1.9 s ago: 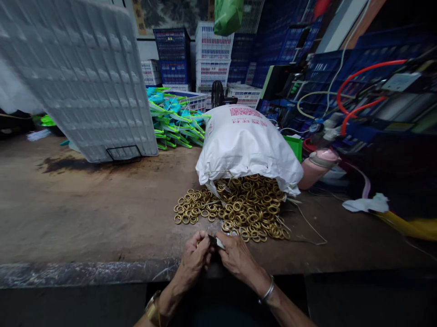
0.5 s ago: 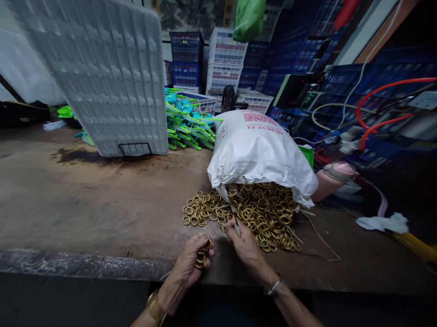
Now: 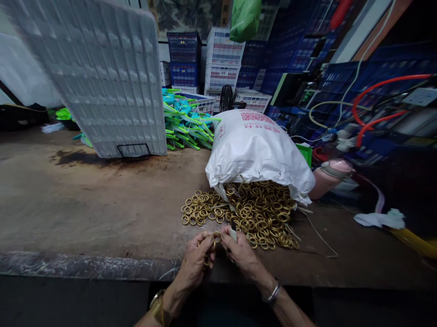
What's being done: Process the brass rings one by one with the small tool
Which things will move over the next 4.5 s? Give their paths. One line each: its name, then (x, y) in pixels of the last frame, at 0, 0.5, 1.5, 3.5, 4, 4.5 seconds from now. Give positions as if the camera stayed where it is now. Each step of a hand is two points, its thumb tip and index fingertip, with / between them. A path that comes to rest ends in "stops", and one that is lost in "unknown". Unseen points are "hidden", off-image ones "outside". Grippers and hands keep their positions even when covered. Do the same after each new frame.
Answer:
small knife with white handle: (234, 233) (228, 236) (228, 239) (265, 250) (293, 239) (280, 243)
brass ring: (216, 238) (213, 244) (212, 247) hidden hidden hidden
long beige string: (323, 240) (323, 240) (323, 240) (323, 240) (313, 242) (258, 249)
right hand: (220, 233)/(222, 240) (216, 238)/(217, 243) (218, 240)/(212, 240) (267, 251)/(260, 234) (297, 243)/(289, 238) (279, 245)/(277, 247)

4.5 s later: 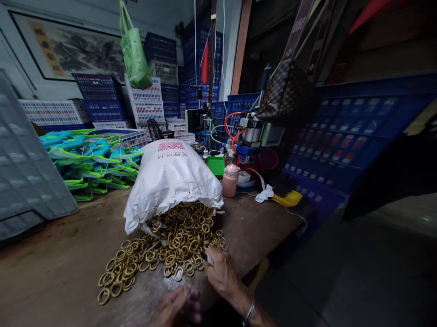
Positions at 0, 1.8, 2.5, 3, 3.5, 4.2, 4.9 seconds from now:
small knife with white handle: (208, 258) (235, 275) (245, 267) (325, 208) (328, 221) (174, 226) (163, 236)
long beige string: (199, 275) (220, 248) (216, 276) (290, 214) hidden hidden hidden
right hand: (208, 260)/(207, 264) (220, 267)/(217, 268) (230, 257)/(226, 267) (303, 198)/(301, 200) (319, 220)/(315, 221) (168, 229)/(165, 220) (149, 244)/(151, 255)

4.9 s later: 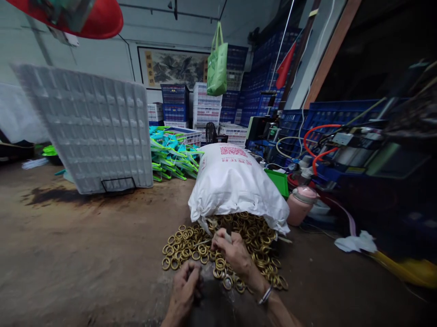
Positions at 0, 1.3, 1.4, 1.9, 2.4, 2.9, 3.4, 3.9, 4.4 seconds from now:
small knife with white handle: (227, 237) (201, 255) (200, 251) (209, 254) (228, 275) (260, 287) (257, 290) (245, 298) (248, 291)
short beige string: (207, 242) (184, 226) (184, 223) (184, 228) hidden hidden hidden hidden (232, 273)
left hand: (202, 263)/(199, 272) (185, 234)/(181, 237) (184, 233)/(181, 236) (182, 234)/(179, 230) (180, 237)/(173, 225) (196, 251)/(189, 235) (206, 260)/(200, 242) (205, 264)/(201, 249) (225, 275)/(227, 281)
right hand: (214, 239)/(215, 250) (211, 256)/(199, 243) (207, 249)/(199, 242) (216, 258)/(209, 257) (239, 279)/(225, 255) (249, 287)/(262, 263) (249, 287)/(254, 267) (257, 305)/(243, 289) (238, 282)/(235, 292)

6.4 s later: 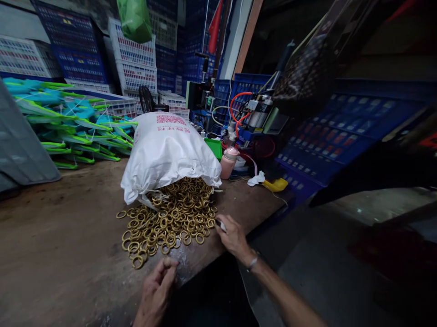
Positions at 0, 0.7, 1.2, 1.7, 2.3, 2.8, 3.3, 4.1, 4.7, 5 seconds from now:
small knife with white handle: (221, 225) (218, 222) (195, 241) (191, 241) (183, 255) (185, 253) (185, 244) (168, 250) (174, 247) (178, 240)
brass ring: hidden (213, 216) (180, 243) (176, 249) (175, 252) (173, 255) hidden hidden hidden hidden
left hand: (179, 267)/(179, 267) (190, 255)/(189, 260) (184, 244)/(183, 251) (179, 249)/(181, 262) (173, 249)/(175, 258) (175, 258)/(175, 273) (164, 262)/(167, 263) (155, 255)/(156, 259) (165, 255)/(165, 263) (160, 253)/(166, 263)
right hand: (219, 225)/(216, 219) (212, 219)/(210, 219) (184, 240)/(184, 243) (181, 241)/(182, 248) (189, 260)/(177, 257) (190, 259)/(180, 256) (188, 246)/(182, 233) (176, 250)/(167, 247) (165, 248)/(168, 254) (169, 242)/(170, 252)

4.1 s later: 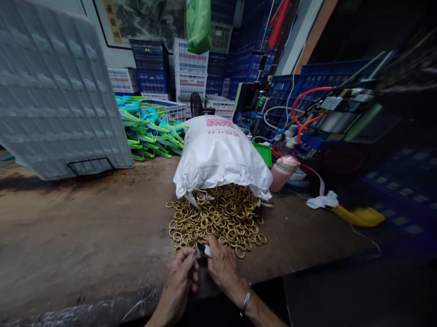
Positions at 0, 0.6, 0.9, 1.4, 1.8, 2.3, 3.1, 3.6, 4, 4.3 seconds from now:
small knife with white handle: (206, 250) (213, 250) (218, 245) (210, 259) (219, 247) (212, 240) (218, 247) (223, 241) (218, 244) (218, 245)
brass ring: (196, 249) (203, 251) (204, 254) (203, 257) (208, 271) (189, 281) hidden hidden hidden hidden
left hand: (196, 252)/(195, 254) (206, 255)/(204, 263) (202, 251)/(205, 263) (202, 253)/(202, 264) (203, 265)/(208, 280) (193, 254)/(195, 261) (208, 246)/(210, 242) (205, 242)/(204, 250) (207, 247)/(207, 254) (204, 247)/(205, 258)
right hand: (213, 253)/(205, 247) (205, 248)/(207, 254) (209, 243)/(209, 253) (215, 267)/(204, 263) (221, 250)/(214, 248) (216, 242)/(212, 239) (208, 244)/(210, 252) (210, 238)/(210, 249) (205, 243)/(208, 251) (207, 243)/(209, 254)

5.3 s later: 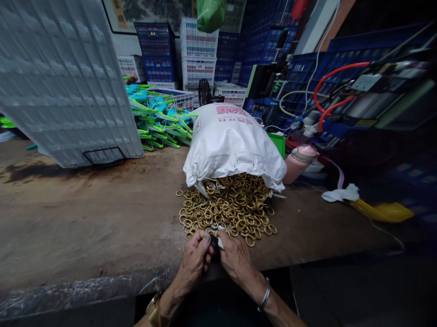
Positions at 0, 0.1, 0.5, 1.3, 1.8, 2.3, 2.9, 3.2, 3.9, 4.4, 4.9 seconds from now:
small knife with white handle: (218, 242) (219, 242) (227, 235) (221, 236) (231, 233) (221, 235) (223, 239) (227, 236) (227, 235) (219, 245) (221, 241)
brass ring: (212, 239) (212, 239) (210, 244) (191, 257) hidden hidden hidden hidden hidden hidden hidden
brass ring: hidden hidden hidden hidden hidden hidden (213, 237) (214, 239) (213, 240) (212, 241) (211, 252)
left hand: (210, 234)/(209, 244) (210, 234)/(209, 243) (208, 237)/(208, 246) (197, 236)/(197, 240) (214, 235)/(213, 236) (197, 228)/(200, 231) (215, 238)/(214, 244) (214, 239)/(216, 245) (214, 240)/(213, 248) (211, 238)/(210, 247) (206, 248)/(206, 258)
right hand: (224, 246)/(216, 243) (224, 246)/(216, 244) (231, 240)/(222, 238) (225, 239)/(219, 235) (229, 234)/(226, 236) (221, 239)/(219, 235) (217, 237)/(215, 237) (217, 232)/(218, 242) (216, 234)/(216, 242) (221, 249)/(214, 251) (224, 246)/(216, 246)

